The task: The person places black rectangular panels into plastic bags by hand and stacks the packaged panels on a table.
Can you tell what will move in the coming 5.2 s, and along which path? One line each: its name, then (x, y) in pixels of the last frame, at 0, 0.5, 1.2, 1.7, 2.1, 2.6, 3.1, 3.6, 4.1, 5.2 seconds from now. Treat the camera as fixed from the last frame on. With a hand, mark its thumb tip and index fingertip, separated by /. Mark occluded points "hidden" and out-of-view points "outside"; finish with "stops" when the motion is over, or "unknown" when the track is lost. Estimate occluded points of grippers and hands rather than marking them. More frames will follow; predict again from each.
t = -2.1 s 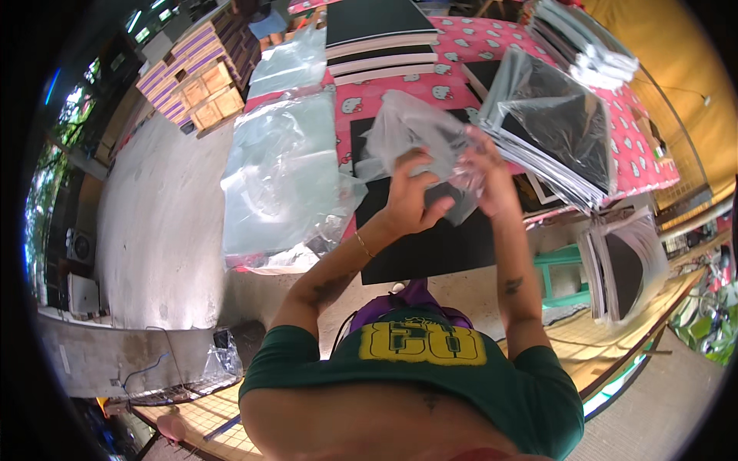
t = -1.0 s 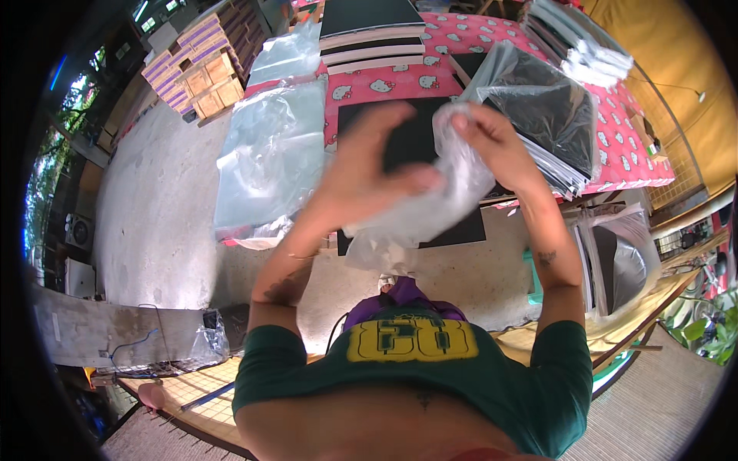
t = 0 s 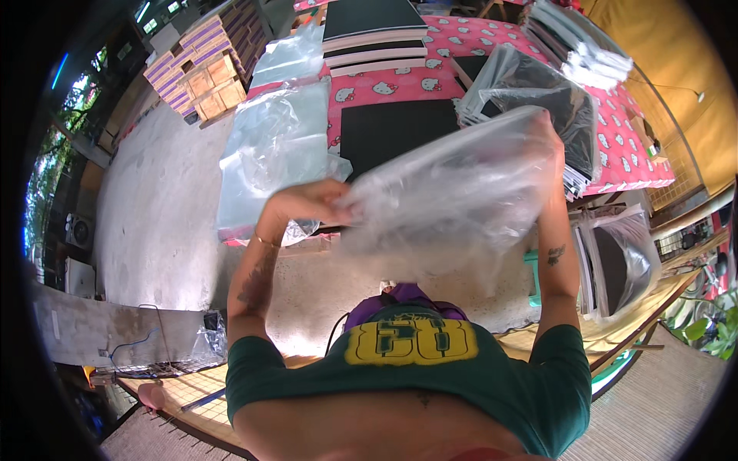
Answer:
clear plastic bag: (444, 196) (413, 205) (417, 268) (415, 237) (406, 37) (426, 59) (546, 98) (539, 116) stops
black panel with white back: (404, 156) (404, 156) (404, 156) (410, 163) (409, 60) (426, 56) (547, 97) (539, 116) stops
clear plastic bag: hidden hidden hidden hidden hidden hidden hidden (289, 159) (304, 179) (372, 160)
left hand: (341, 184)/(349, 190) (328, 186)/(343, 194) (342, 266)/(342, 253) (307, 241)/(311, 223) (285, 71)/(290, 60) (359, 134)/(355, 131) (480, 98)/(483, 100) (297, 183)/(289, 168) (303, 145)/(298, 148) (186, 136)/(187, 147)
right hand: (545, 127)/(519, 128) (497, 214)/(488, 226) (490, 265)/(491, 243) (517, 230)/(512, 214) (537, 73)/(528, 67) (486, 154)/(494, 150) (594, 159)/(596, 161) (442, 172)/(445, 162) (323, 155)/(312, 163) (558, 179)/(543, 170)

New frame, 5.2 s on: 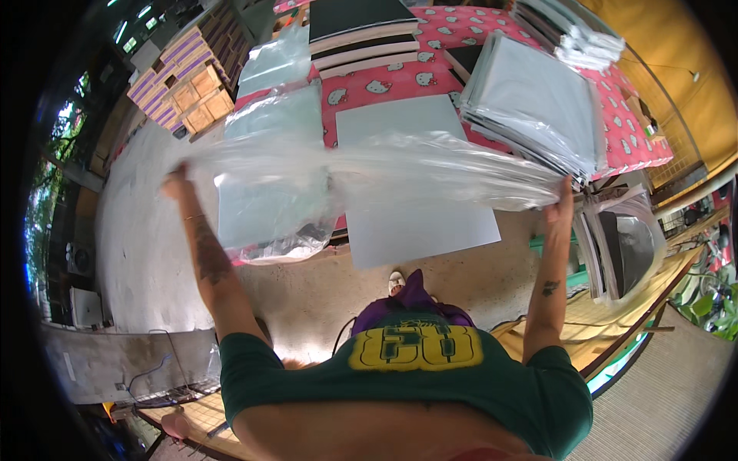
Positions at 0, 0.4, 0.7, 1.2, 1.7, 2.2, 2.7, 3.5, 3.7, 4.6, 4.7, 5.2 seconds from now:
clear plastic bag: (381, 167) (402, 190) (413, 197) (428, 224) (444, 222) (464, 235) (417, 299) (434, 259) (431, 245) (444, 60) (485, 62) (552, 96)
black panel with white back: (413, 184) (413, 184) (413, 184) (413, 184) (413, 184) (413, 184) (413, 184) (423, 189) (417, 212) (443, 63) (484, 65) (551, 97)
left hand: (182, 155)/(185, 166) (340, 171)/(335, 166) (369, 170)/(369, 174) (410, 202)/(407, 151) (341, 212)/(351, 200) (358, 229)/(360, 237) (316, 269)/(329, 263) (357, 269)/(350, 251) (276, 242)/(288, 228) (372, 133)/(370, 137) (408, 109)/(408, 112) (487, 104)/(489, 108)
right hand: (569, 174)/(553, 166) (497, 195)/(491, 191) (482, 212)/(473, 203) (473, 237)/(467, 229) (534, 227)/(535, 217) (557, 203)/(545, 205) (505, 320)/(496, 318) (509, 261)/(511, 236) (570, 238)/(553, 208) (515, 152)/(513, 151) (554, 148)/(552, 150) (608, 164)/(607, 163)

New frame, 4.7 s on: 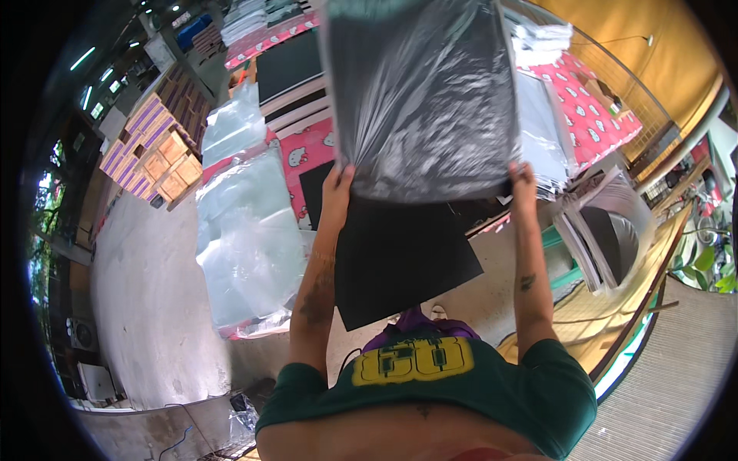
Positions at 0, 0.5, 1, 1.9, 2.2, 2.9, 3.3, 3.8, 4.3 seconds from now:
clear plastic bag: (424, 98) (498, 111) stops
black panel with white back: (424, 98) (498, 111) stops
clear plastic bag: hidden hidden (261, 262) (357, 235) (371, 221) (390, 177) (385, 282) (396, 286) (445, 270)
left hand: (356, 167)/(357, 169) (436, 137)/(439, 140) (244, 269)/(228, 266) (307, 267)/(292, 250) (345, 286)/(339, 270) (277, 230)/(267, 213) (279, 268)/(268, 247) (310, 324)/(320, 299) (307, 292)/(321, 276)
right hand: (514, 164)/(512, 166) (573, 157)/(571, 156) (425, 200)/(426, 187) (379, 181)/(381, 169) (380, 266)/(377, 251) (502, 162)/(507, 136) (485, 265)/(485, 256) (499, 233)/(488, 236) (543, 185)/(521, 181)

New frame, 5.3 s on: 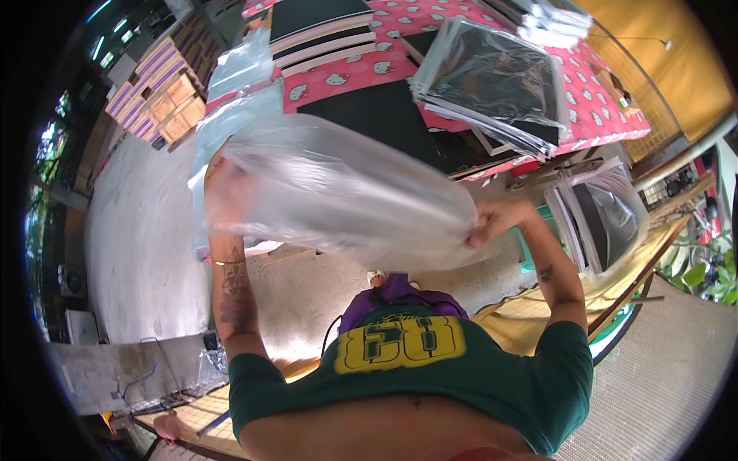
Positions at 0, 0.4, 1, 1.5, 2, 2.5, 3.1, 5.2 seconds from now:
clear plastic bag: (346, 194) (363, 215) (386, 247) (355, 182) (328, 54) (333, 55) (330, 108) (490, 79)
black panel with white back: (369, 133) (369, 133) (369, 133) (343, 142) (324, 62) (332, 53) (329, 107) (490, 79)
left hand: (228, 165)/(244, 149) (243, 214)/(254, 203) (315, 260)/(307, 243) (192, 182)/(197, 164) (253, 134)/(255, 129) (290, 145)/(291, 153) (274, 173)/(277, 179) (256, 208)/(253, 201)
right hand: (484, 225)/(464, 213) (485, 216)/(468, 210) (458, 224)/(459, 204) (539, 96)/(509, 80) (428, 90)/(421, 89) (425, 115)/(424, 117) (415, 112)/(409, 112) (433, 125)/(445, 95)

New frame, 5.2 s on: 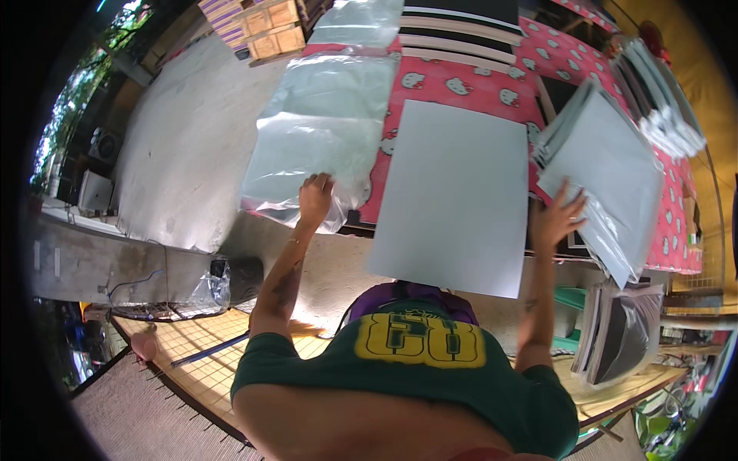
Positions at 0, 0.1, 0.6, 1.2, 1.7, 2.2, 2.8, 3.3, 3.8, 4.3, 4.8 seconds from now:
clear plastic bag: (314, 167) (316, 163) (384, 155) (406, 160) (451, 185) (458, 290) (480, 229) (430, 292) (450, 321) (439, 294) (445, 286)
black panel with white back: (455, 194) (455, 194) (455, 194) (455, 194) (455, 194) (455, 194) (455, 194) (455, 194) (455, 194) (455, 194) (458, 218)
left hand: (330, 184)/(329, 175) (324, 159)/(323, 156) (364, 142)/(358, 145) (199, 111)/(201, 110) (435, 184)/(438, 181) (408, 237)/(421, 193) (400, 217)/(391, 195) (400, 255)/(409, 258) (344, 283)/(354, 271) (362, 277)/(361, 259) (360, 271)/(361, 246)
right hand: (542, 198)/(570, 179) (553, 192)/(579, 177) (410, 162)/(404, 168) (616, 244)/(603, 228) (531, 246)/(512, 234) (523, 312)/(525, 292) (562, 302)/(570, 292) (541, 328)/(534, 319) (516, 366)/(497, 366) (512, 315)/(521, 291) (525, 312)/(534, 290)

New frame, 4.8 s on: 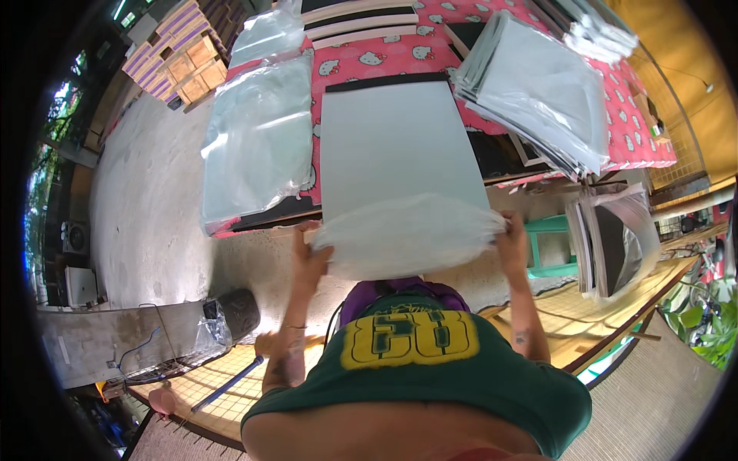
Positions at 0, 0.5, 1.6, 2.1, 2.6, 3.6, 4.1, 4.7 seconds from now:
clear plastic bag: (409, 236) (395, 18) (540, 75) (536, 87) stops
black panel with white back: (401, 171) (399, 51) (540, 75) (536, 87) stops
clear plastic bag: hidden hidden hidden (259, 156) (330, 154) (359, 175) (405, 189) (378, 199)
left hand: (322, 248)/(316, 224) (262, 74)/(272, 63) (471, 71)/(472, 75) (249, 169)/(240, 164) (305, 146)/(294, 126) (243, 130)/(264, 120) (305, 207)/(319, 202) (280, 165)/(295, 166)
right hand: (499, 236)/(501, 211) (531, 63)/(519, 53) (595, 144)/(602, 145) (432, 152)/(435, 137) (360, 107)/(349, 114) (438, 168)/(424, 159) (506, 165)/(488, 162) (487, 240)/(476, 235)

